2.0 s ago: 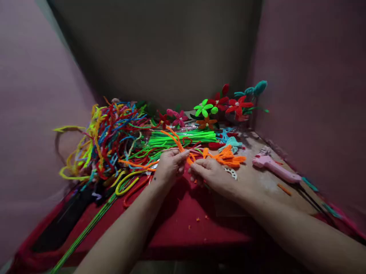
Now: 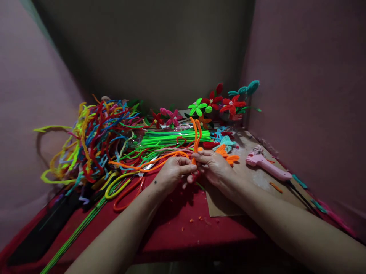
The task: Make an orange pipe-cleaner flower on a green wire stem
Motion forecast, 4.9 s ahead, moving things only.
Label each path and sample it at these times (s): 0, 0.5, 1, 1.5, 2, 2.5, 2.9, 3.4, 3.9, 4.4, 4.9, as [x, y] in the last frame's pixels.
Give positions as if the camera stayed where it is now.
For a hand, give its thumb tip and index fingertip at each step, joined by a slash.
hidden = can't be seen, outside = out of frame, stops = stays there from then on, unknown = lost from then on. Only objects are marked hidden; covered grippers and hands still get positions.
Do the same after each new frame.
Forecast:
orange pipe-cleaner petal piece: [196, 152] [193, 151] [188, 157] [189, 157] [187, 164] [182, 173] [185, 162] [186, 159] [187, 158] [189, 160] [187, 161]
left hand: [198, 167]/[197, 173] [195, 172]/[191, 176] [191, 158]/[186, 161] [188, 160]/[192, 158] [188, 169]/[186, 174] unknown
right hand: [193, 155]/[195, 157] [189, 159]/[195, 164] [188, 162]/[192, 167] [190, 163]/[194, 165] [189, 172]/[192, 176] [191, 173]/[189, 177] [188, 168]/[191, 171] [189, 169]/[190, 173] [190, 165]/[190, 172] [190, 168]/[188, 171] [189, 162]/[192, 170]

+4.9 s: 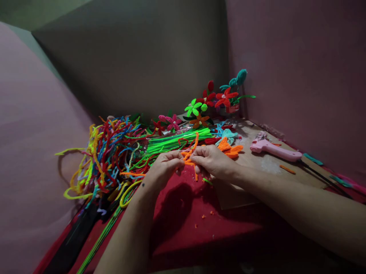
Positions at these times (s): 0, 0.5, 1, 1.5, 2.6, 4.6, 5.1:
orange pipe-cleaner petal piece: [188, 158] [187, 162] [192, 171] [192, 170] [193, 169] [199, 156] [202, 157]
left hand: [185, 164]/[184, 167] [188, 168]/[186, 173] [188, 165]/[188, 167] [191, 158]/[188, 159] [189, 155]/[188, 162] [193, 160]/[199, 153] [199, 170]/[209, 164]
right hand: [191, 158]/[195, 165] [189, 160]/[188, 161] [190, 170]/[196, 175] [189, 164]/[193, 170] [189, 167]/[198, 172] [195, 149]/[196, 149] [193, 146]/[187, 149]

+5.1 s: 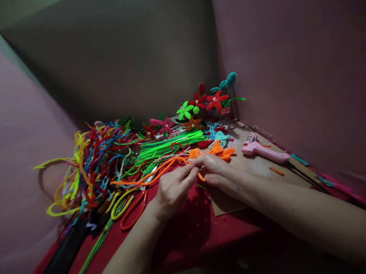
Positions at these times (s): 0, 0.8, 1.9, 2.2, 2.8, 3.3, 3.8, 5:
orange pipe-cleaner petal piece: [196, 164] [185, 159] [186, 162] [186, 164] [186, 161] [186, 160] [185, 157] [187, 160]
left hand: [192, 178]/[202, 172] [185, 171]/[187, 175] [183, 169]/[185, 167] [184, 170]/[187, 174] [184, 162]/[178, 168] [185, 166]/[180, 174] [180, 163]/[183, 156] [189, 164]/[185, 161]
right hand: [186, 151]/[181, 154] [185, 165]/[183, 163] [189, 169]/[188, 172] [189, 170]/[187, 173] [188, 169]/[188, 170] [187, 168]/[182, 168] [186, 164]/[185, 164] [188, 162]/[189, 162]

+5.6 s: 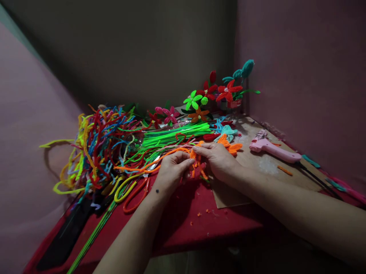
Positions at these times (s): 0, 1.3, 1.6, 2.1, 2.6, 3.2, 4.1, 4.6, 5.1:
orange pipe-cleaner petal piece: [196, 161] [188, 152] [184, 148] [187, 150] [189, 152] [190, 153] [194, 160] [192, 159] [194, 163]
left hand: [197, 159]/[193, 162] [185, 152]/[184, 155] [184, 153]/[182, 154] [190, 157]/[186, 158] [190, 161]/[188, 160] [192, 162]/[190, 160] [195, 158]/[194, 161] unknown
right hand: [192, 148]/[193, 154] [189, 157]/[190, 158] [187, 162]/[190, 159] [190, 149]/[194, 149] [193, 156]/[192, 157] [190, 159]/[190, 159] [191, 147]/[193, 151] stops

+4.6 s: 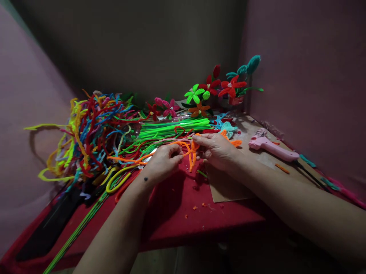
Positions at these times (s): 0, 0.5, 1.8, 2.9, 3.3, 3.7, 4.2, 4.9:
right hand: [191, 137]/[194, 145] [190, 139]/[194, 146] [195, 133]/[200, 140] [193, 139]/[198, 145] [191, 139]/[195, 149] [189, 143]/[193, 151] [188, 145]/[196, 152] [194, 150]/[193, 153]

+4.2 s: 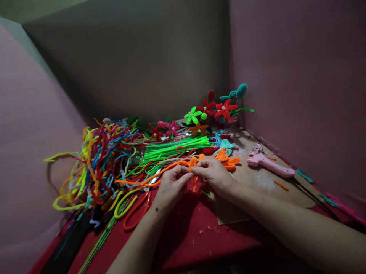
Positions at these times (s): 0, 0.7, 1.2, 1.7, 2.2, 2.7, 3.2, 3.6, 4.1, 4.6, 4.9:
orange pipe-cleaner petal piece: [193, 167] [195, 167] [192, 170] [191, 174] [190, 175] [187, 174] [190, 172] [189, 175] [188, 177] [190, 176] [193, 174]
left hand: [195, 173]/[193, 177] [193, 176]/[196, 176] [192, 169]/[190, 167] [185, 167]/[185, 176] [184, 169]/[184, 176] [184, 167]/[182, 174] [191, 170]/[189, 177] [186, 169]/[185, 170] [185, 167]/[183, 171] [190, 170]/[187, 176] [192, 169]/[190, 173]
right hand: [191, 168]/[198, 174] [197, 172]/[196, 174] [195, 170]/[196, 176] [193, 178]/[194, 183] [191, 177]/[192, 182] [189, 178]/[194, 187] [188, 176]/[193, 185] [188, 180]/[192, 188] [187, 180]/[191, 190] [189, 179]/[191, 189] [191, 177]/[193, 186]

